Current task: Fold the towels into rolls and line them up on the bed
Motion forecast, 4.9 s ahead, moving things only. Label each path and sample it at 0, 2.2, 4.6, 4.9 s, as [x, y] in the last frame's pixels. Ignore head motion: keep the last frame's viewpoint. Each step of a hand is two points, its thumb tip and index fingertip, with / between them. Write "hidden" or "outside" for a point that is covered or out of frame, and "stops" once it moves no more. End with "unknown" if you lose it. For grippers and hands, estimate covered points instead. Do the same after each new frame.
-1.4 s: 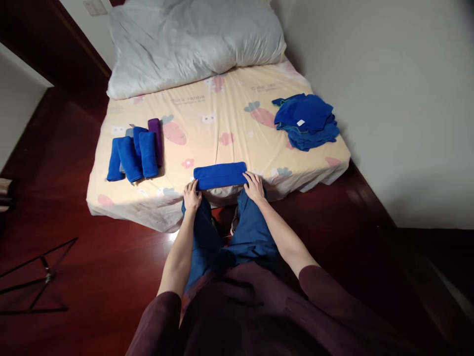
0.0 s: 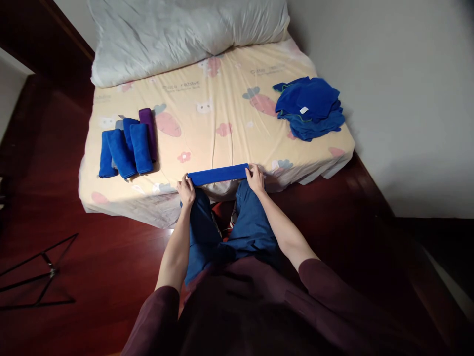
blue towel: [218, 175] [199, 163] [163, 139] [163, 139]
left hand: [189, 178]/[188, 174] [175, 160]/[177, 162] [148, 133]/[141, 122] [180, 143]/[183, 135]
right hand: [247, 168]/[248, 164] [216, 182]/[213, 177] [181, 164]/[190, 144] [212, 166]/[214, 153]

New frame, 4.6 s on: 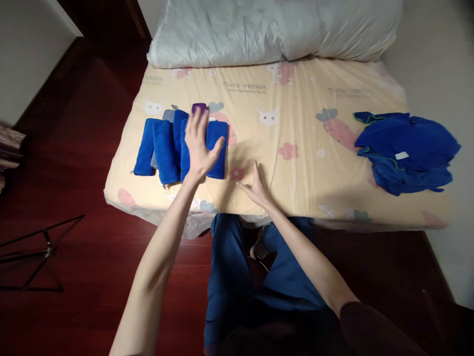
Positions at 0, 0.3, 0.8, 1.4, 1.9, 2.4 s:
blue towel: [409, 142] [409, 142] [409, 142] [409, 142] [413, 137] [331, 186]
left hand: [224, 140]/[215, 120] [238, 153]/[242, 144] [229, 138]/[227, 131] [280, 190]/[289, 177] [277, 190]/[285, 179] [280, 191]/[283, 179]
right hand: [238, 182]/[255, 160] [274, 193]/[280, 178] [276, 190]/[280, 176] [398, 159]/[401, 149] [406, 156]/[421, 145] [328, 247]/[323, 248]

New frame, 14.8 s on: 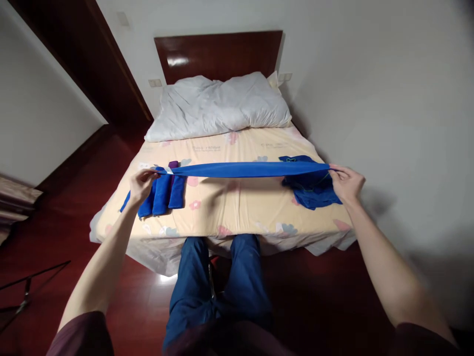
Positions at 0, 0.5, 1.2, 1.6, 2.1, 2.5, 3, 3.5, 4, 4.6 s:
blue towel: [241, 170] [241, 199] stops
left hand: [159, 174]/[157, 173] [184, 216]/[184, 216] [194, 221]/[195, 217] [210, 217]/[210, 205] [210, 217]/[210, 205] [210, 218]/[209, 205] [209, 214]/[208, 205] [197, 192]/[195, 186] [206, 205]/[205, 195] [202, 215]/[203, 202]
right hand: [329, 172]/[328, 168] [303, 214]/[300, 214] [306, 216]/[299, 210] [301, 197]/[292, 189] [292, 180]/[289, 172] [274, 192]/[275, 184] [284, 185]/[287, 180] [287, 182]/[288, 177] [280, 193]/[283, 185] [290, 203]/[288, 192]

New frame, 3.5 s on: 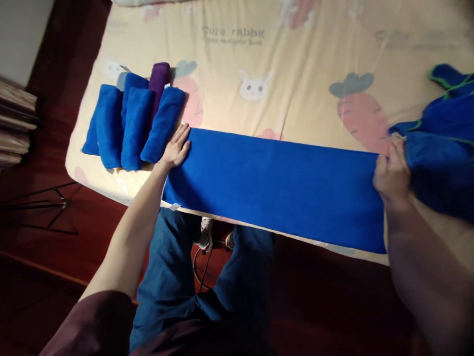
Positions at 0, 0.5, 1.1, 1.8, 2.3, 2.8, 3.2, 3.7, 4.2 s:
left hand: [190, 141]/[190, 127] [199, 174]/[200, 153] [191, 187]/[193, 168] [201, 159]/[198, 139] [194, 178]/[191, 157] [184, 188]/[180, 167] [180, 263]/[177, 241] [180, 269]/[180, 247] [186, 266]/[185, 244]
right hand: [382, 155]/[389, 139] [356, 177]/[372, 160] [363, 201]/[374, 180] [362, 168]/[369, 151] [349, 200]/[360, 182] [347, 212]/[364, 195] [231, 280]/[227, 267] [235, 260]/[234, 251] [248, 238]/[251, 228]

